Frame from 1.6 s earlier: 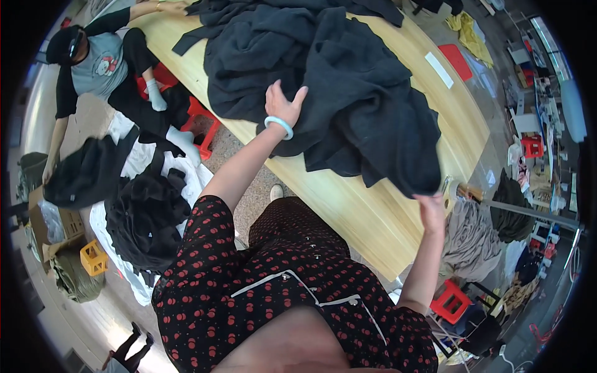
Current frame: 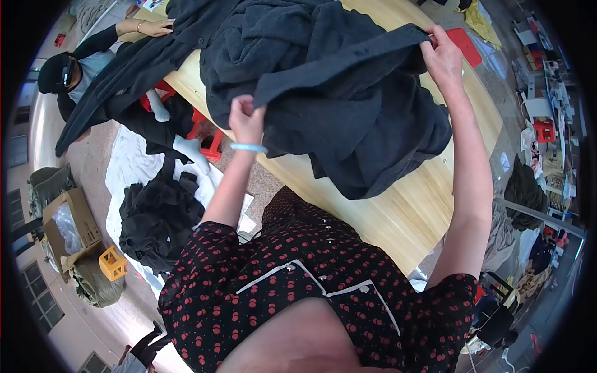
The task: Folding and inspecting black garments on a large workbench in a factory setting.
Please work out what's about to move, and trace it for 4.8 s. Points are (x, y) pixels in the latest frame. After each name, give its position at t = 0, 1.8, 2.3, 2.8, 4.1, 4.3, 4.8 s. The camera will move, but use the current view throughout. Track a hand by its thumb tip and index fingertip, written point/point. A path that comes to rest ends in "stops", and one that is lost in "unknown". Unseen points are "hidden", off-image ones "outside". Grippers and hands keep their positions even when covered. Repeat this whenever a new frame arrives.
black buttoned coat: (350, 117) (388, 152) (374, 151) (373, 144) (411, 176) (408, 172) (396, 166)
left hand: (264, 103)/(254, 102) outside (277, 28)/(261, 12) (426, 174)/(426, 168) (456, 216)/(450, 210) (451, 211)/(446, 207) (437, 211)/(431, 214)
right hand: (424, 41)/(423, 31) (478, 161)/(487, 156) (358, 242)/(367, 233) (357, 245)/(362, 237) (450, 232)/(455, 225) (449, 227)/(456, 219) (437, 227)/(443, 219)

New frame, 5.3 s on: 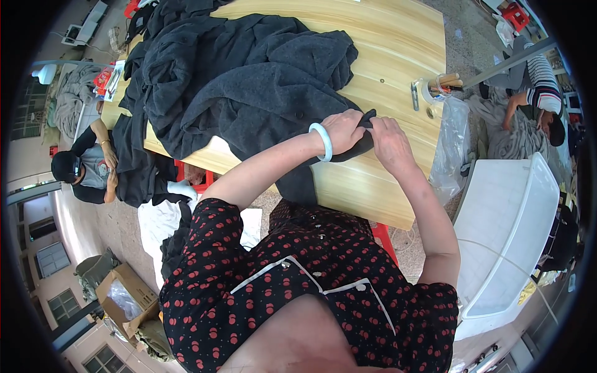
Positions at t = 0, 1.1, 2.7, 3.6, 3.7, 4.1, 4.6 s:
black buttoned coat: (280, 104) (273, 107) (281, 108) (280, 113) (286, 112) (284, 123) (283, 124)
left hand: (362, 130)/(356, 123) (357, 115)/(361, 110) (270, 106)/(268, 93) (265, 90)/(261, 83) (283, 85)/(280, 79) (308, 98)/(301, 89) (313, 99)/(310, 95)
right hand: (373, 131)/(374, 121) (374, 127)/(367, 128) (427, 96)/(422, 92) (323, 94)/(324, 84) (313, 96)/(313, 84) (312, 108)/(312, 104) (317, 109)/(316, 105)

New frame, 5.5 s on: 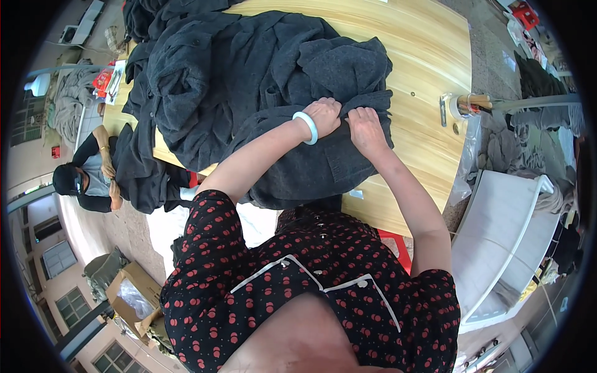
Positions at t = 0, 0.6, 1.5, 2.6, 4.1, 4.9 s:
black buttoned coat: (317, 149) (313, 145) (294, 141) (298, 147) (284, 152) (271, 158)
left hand: (336, 118)/(334, 110) (342, 126)/(341, 119) (303, 127)/(304, 111) (299, 130)/(292, 121) (266, 130)/(269, 127) (258, 139)/(254, 140)
right hand: (350, 120)/(352, 119) (352, 121)/(354, 119) (309, 139)/(311, 135) (305, 125)/(311, 122) (278, 136)/(280, 128) (263, 137)/(261, 133)

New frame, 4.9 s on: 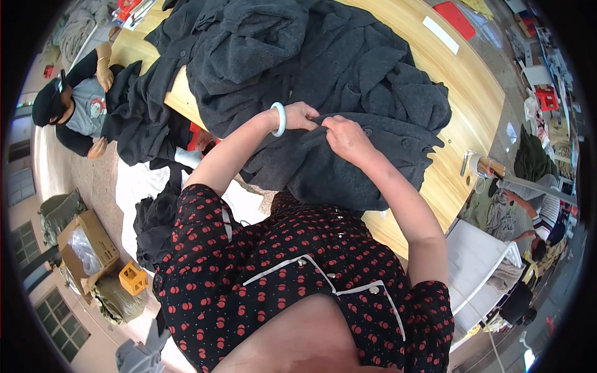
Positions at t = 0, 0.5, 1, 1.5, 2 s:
black buttoned coat: (326, 154) (346, 144) (358, 139) (353, 133) (345, 152)
left hand: (316, 128)/(308, 127) (321, 117)/(320, 121) (326, 142)/(317, 131) (322, 129)/(320, 126) (326, 134)/(325, 129)
right hand: (331, 130)/(328, 126) (332, 127)/(333, 121) (333, 137)/(335, 137) (333, 131)/(337, 131) (341, 133)/(342, 126)

